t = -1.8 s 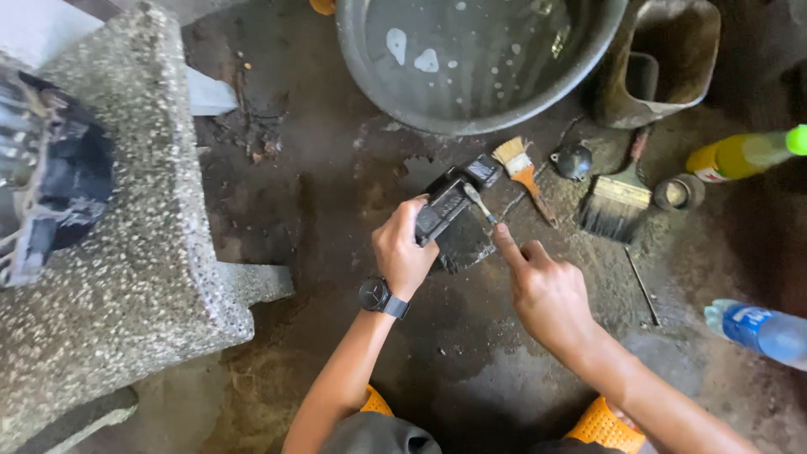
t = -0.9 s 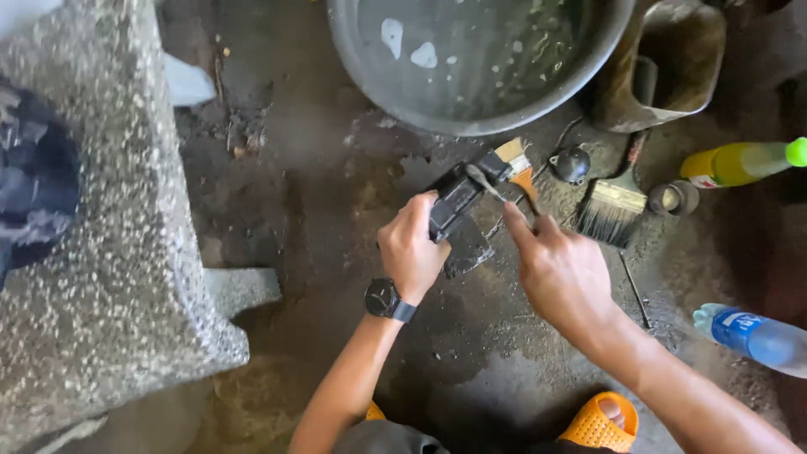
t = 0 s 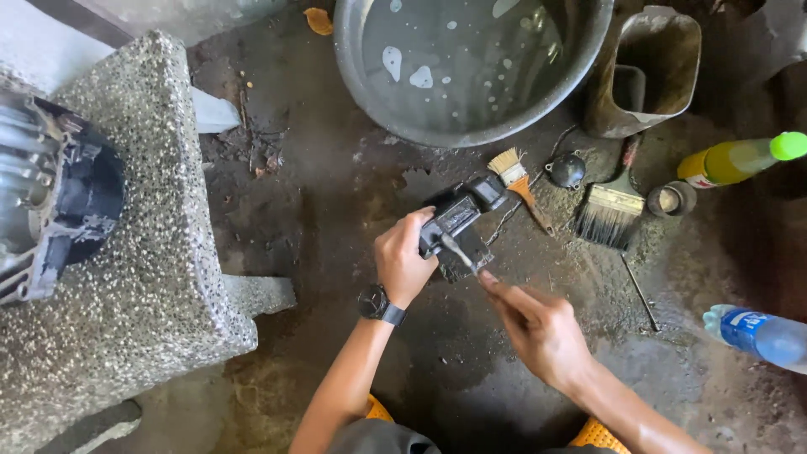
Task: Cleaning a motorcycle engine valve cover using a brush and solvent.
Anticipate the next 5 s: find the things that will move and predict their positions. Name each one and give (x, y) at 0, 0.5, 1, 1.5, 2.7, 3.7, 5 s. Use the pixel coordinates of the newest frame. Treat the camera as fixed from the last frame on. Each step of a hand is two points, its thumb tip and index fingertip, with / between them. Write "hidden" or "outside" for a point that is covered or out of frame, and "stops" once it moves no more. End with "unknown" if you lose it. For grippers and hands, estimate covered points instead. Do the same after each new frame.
black metal engine valve cover: (455, 213) (458, 216) (456, 211) (429, 225) (446, 243) (463, 251) (441, 214)
blue-handled toothbrush: (468, 261) (465, 254) (490, 218) (539, 284) (517, 266) (532, 241) (691, 217)
left hand: (434, 237)/(432, 216) (434, 241)/(433, 218) (427, 235)/(428, 210) (386, 215)/(379, 211) (449, 277)/(456, 266) (454, 300)/(468, 248) (459, 256)/(430, 206)
right hand: (493, 297)/(481, 266) (492, 293)/(477, 258) (504, 268)/(501, 254) (547, 315)/(548, 291) (514, 257)/(495, 267) (532, 249)/(520, 259) (701, 230)/(703, 226)

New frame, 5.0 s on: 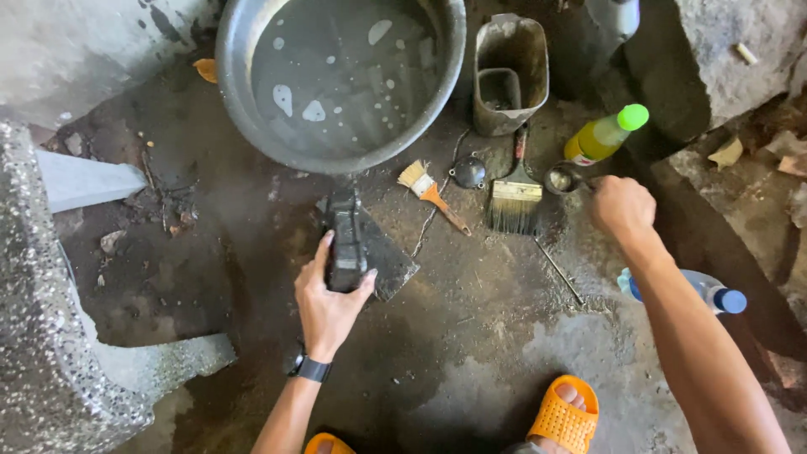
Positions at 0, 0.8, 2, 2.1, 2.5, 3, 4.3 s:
black metal engine valve cover: (344, 240) (360, 255) (374, 240) (380, 238) (380, 240) (371, 229) (369, 228)
blue-handled toothbrush: (590, 188) (406, 261) (413, 251) (421, 264) (414, 241) (421, 269) (422, 281)
left hand: (371, 276)/(331, 234) (385, 296)/(350, 245) (415, 270)/(386, 236) (417, 272)/(382, 235) (417, 272)/(379, 234) (415, 268)/(373, 226) (410, 266)/(371, 224)
right hand: (600, 198)/(603, 193) (433, 269)/(410, 257) (435, 284)/(424, 265) (440, 286)/(427, 265) (435, 276)/(421, 257) (440, 310)/(426, 279) (441, 318)/(426, 287)

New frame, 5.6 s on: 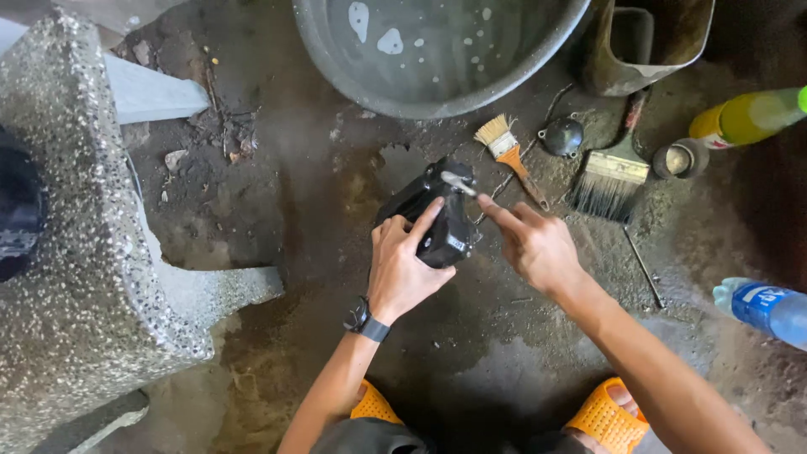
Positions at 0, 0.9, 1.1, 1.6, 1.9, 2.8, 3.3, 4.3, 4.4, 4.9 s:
black metal engine valve cover: (432, 213) (414, 196) (422, 189) (435, 181) (438, 175) (415, 177) (421, 183) (446, 185) (444, 184) (451, 182)
blue-handled toothbrush: (473, 193) (485, 197) (475, 210) (474, 170) (478, 223) (444, 208) (436, 221) (447, 196) (435, 195) (438, 194)
left hand: (450, 269)/(443, 201) (439, 231)/(403, 172) (428, 222)/(406, 159) (442, 212)/(425, 163) (440, 208)/(424, 158) (397, 212)/(393, 177) (400, 217)/(399, 181) (406, 197)/(411, 175) stops
right hand: (509, 233)/(486, 202) (498, 233)/(489, 208) (499, 246)/(487, 223) (501, 216)/(477, 197) (506, 237)/(494, 219) (471, 240)/(454, 210) (456, 242)/(447, 222) (494, 215)/(458, 188) (472, 200)/(463, 180) (476, 217)/(457, 199)

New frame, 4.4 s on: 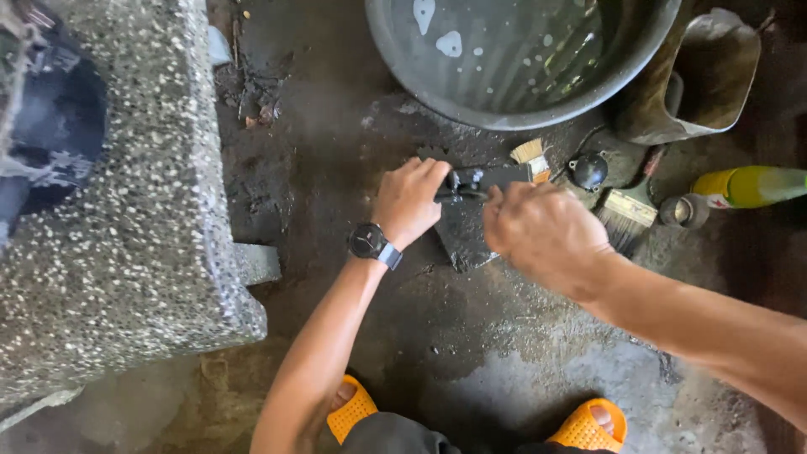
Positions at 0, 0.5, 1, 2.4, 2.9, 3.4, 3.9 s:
black metal engine valve cover: (474, 185) (480, 185) (490, 187) (462, 238) (440, 213) (441, 189) (445, 188)
blue-handled toothbrush: (479, 194) (479, 194) (514, 200) (533, 232) (496, 195) (474, 218) (481, 232)
left hand: (436, 196)/(445, 176) (436, 191)/(445, 174) (439, 204)/(446, 187) (438, 270)/(425, 237) (418, 235)/(413, 230) (433, 222)/(419, 209) (435, 218)/(419, 210)
right hand: (519, 205)/(509, 184) (516, 222)/(500, 201) (545, 231)/(542, 207) (537, 242)/(526, 248) (492, 221)/(499, 210) (500, 257)/(482, 223) (498, 247)/(486, 238)

